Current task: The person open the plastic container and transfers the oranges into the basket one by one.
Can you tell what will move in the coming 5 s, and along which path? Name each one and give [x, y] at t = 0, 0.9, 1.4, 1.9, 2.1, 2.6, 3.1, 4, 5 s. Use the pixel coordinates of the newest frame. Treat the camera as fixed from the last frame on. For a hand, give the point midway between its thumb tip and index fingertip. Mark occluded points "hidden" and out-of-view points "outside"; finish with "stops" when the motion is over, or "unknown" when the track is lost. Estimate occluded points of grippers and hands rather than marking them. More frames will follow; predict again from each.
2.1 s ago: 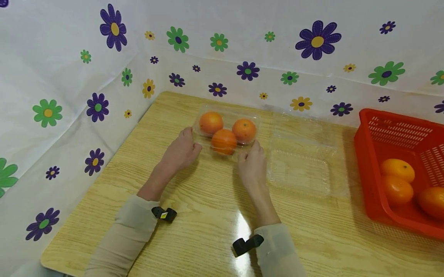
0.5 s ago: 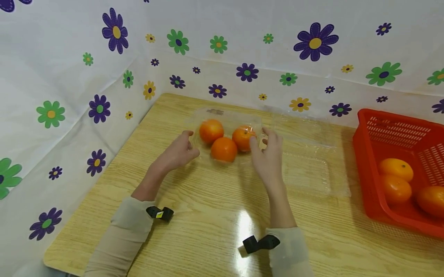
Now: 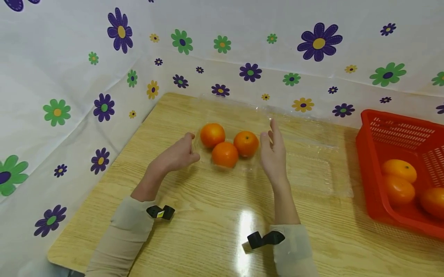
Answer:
left hand: [190, 144] [190, 149] [191, 147] [194, 150] [195, 150] [196, 148] [198, 141] [199, 145] [200, 145]
right hand: [258, 126] [256, 129] [255, 133] [253, 135] [252, 135] [253, 138] [245, 140] [234, 151] [234, 149]

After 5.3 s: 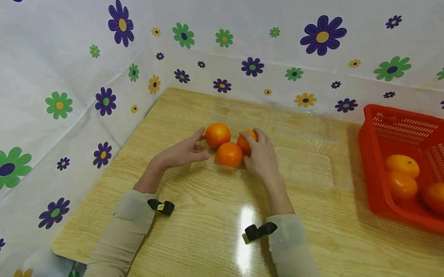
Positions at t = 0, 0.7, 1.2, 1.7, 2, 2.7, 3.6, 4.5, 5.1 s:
orange: [248, 142] [249, 143] [250, 143] [250, 143] [249, 141] [250, 136] [273, 131] [321, 131] [378, 135]
right hand: [235, 144] [236, 144] [236, 143] [236, 143] [236, 142] [236, 137] [258, 130] [305, 129] [360, 128]

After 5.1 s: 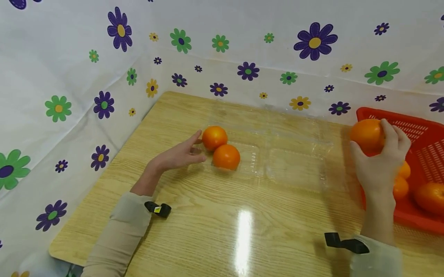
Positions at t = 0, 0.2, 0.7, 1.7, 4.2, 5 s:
orange: [368, 137] [383, 142] [394, 151] [414, 169] [396, 189] hidden
right hand: [351, 130] [367, 132] [377, 145] [396, 160] [380, 177] [378, 154]

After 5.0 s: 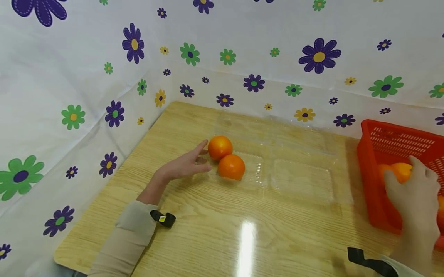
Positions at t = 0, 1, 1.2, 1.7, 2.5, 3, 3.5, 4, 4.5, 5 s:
right hand: [385, 165] [335, 149] [326, 148] [300, 149] [246, 156] [227, 154] [220, 154] [218, 158] stops

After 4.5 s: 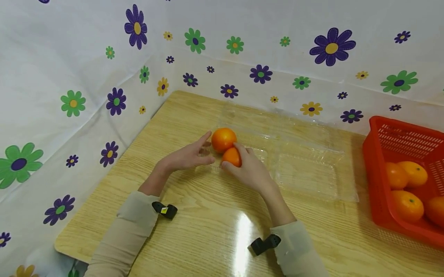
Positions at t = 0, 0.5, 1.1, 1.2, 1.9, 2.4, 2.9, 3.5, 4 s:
orange: [233, 158] [236, 156] [242, 149] [244, 148] [248, 147] [249, 147] [259, 146] [288, 129] [329, 115]
right hand: [221, 152] [223, 152] [231, 146] [233, 144] [232, 145] [235, 139] [248, 135] [274, 117] [313, 104]

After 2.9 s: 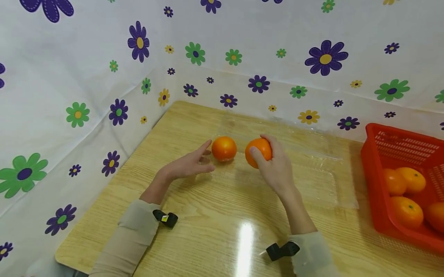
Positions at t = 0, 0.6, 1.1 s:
orange: [258, 153] [286, 136] [325, 122]
right hand: [247, 142] [271, 125] [309, 111]

